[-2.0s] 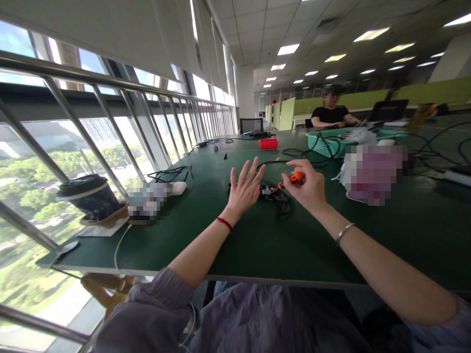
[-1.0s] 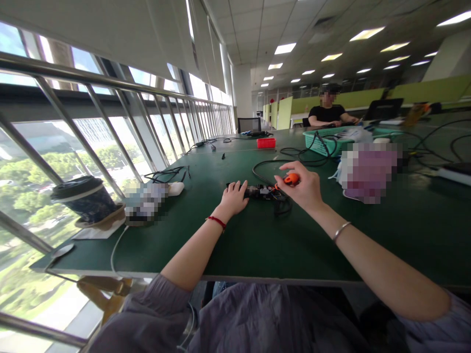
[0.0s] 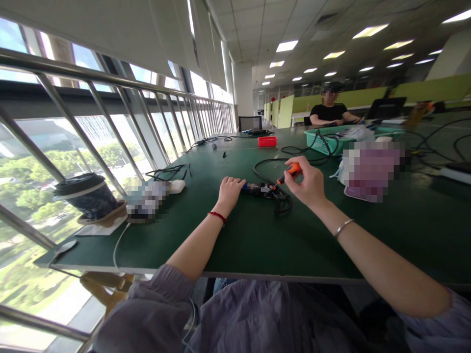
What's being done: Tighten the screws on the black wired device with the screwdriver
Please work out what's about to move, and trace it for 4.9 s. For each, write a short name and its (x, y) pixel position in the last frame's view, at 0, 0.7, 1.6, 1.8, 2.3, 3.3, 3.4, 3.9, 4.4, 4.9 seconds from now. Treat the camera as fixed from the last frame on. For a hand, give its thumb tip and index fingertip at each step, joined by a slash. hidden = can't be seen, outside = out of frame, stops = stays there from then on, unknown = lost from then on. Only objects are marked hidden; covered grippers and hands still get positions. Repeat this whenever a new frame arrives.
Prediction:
left hand: (237, 186)/(246, 181) (258, 199)/(263, 182) stops

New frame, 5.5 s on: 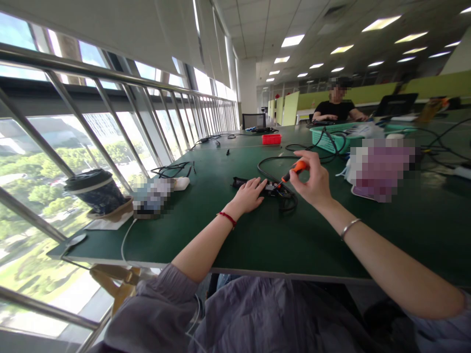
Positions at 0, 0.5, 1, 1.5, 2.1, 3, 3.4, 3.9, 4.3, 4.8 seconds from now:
right hand: (290, 172)/(294, 156) (291, 173)/(292, 159) (290, 173)/(291, 161) (287, 172)/(291, 160) (288, 172)/(292, 158) (288, 173)/(292, 157) (288, 172)/(292, 162) (288, 172)/(292, 159) (288, 173)/(290, 165) (288, 173)/(289, 168)

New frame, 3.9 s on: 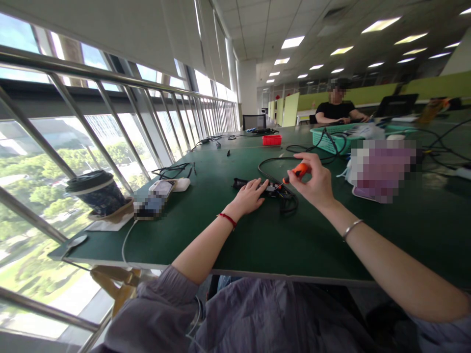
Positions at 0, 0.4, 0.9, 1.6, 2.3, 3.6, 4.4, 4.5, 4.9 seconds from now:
right hand: (289, 173)/(293, 160) (289, 174)/(291, 166) (289, 174)/(290, 169) (299, 167)/(297, 159) (296, 174)/(295, 158) (294, 173)/(294, 161) (293, 174)/(291, 166) (293, 172)/(292, 172) (291, 174)/(291, 167)

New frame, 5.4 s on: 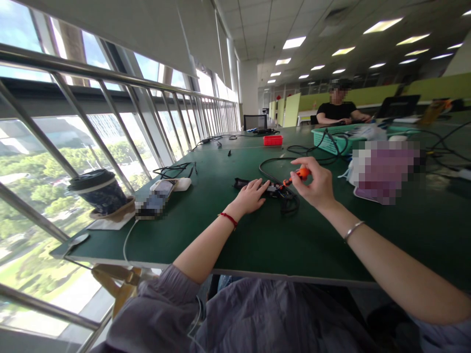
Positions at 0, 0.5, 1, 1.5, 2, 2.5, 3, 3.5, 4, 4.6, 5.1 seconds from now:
left hand: (264, 199)/(269, 182) (264, 199)/(269, 182) (264, 199)/(269, 181) (264, 199)/(269, 182) (257, 187)/(269, 181) (255, 189)/(262, 177) (252, 188)/(261, 176) (248, 189)/(261, 176) (250, 189)/(260, 175) (255, 188)/(258, 192) (249, 185)/(258, 187)
right hand: (293, 175)/(292, 165) (290, 175)/(292, 163) (289, 175)/(292, 161) (290, 177)/(290, 161) (293, 176)/(292, 169) (303, 167)/(298, 168) (303, 168)/(300, 168) (297, 169)/(295, 167) stops

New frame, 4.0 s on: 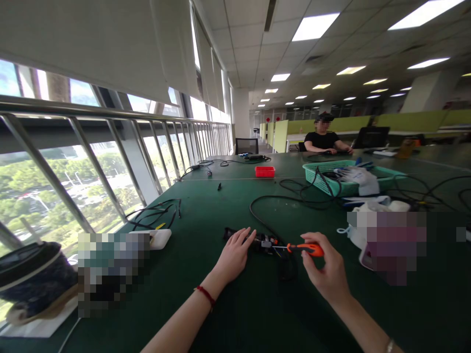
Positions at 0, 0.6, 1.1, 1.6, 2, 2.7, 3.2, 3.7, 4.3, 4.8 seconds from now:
left hand: (244, 250)/(256, 231) (250, 251)/(254, 254) (243, 244)/(254, 244) (242, 242)/(252, 236) (244, 244)/(253, 239) (247, 247)/(254, 239) (247, 247)/(255, 241) stops
right hand: (306, 250)/(303, 241) (303, 252)/(297, 247) (302, 245)/(302, 234) (299, 242)/(296, 238) (297, 248)/(293, 237) (294, 251)/(295, 243) (293, 251)/(297, 241) (293, 252)/(298, 240) (296, 250)/(300, 237) (296, 248)/(300, 232)

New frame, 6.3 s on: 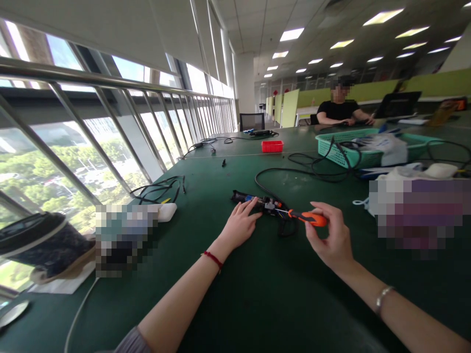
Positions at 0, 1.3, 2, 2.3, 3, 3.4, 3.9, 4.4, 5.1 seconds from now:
right hand: (307, 222)/(311, 205) (308, 222)/(312, 205) (304, 223)/(304, 217) (305, 222)/(309, 209) (304, 222)/(309, 209) (302, 223)/(306, 212) (302, 223)/(308, 208) (304, 225)/(313, 204) (299, 227)/(300, 216)

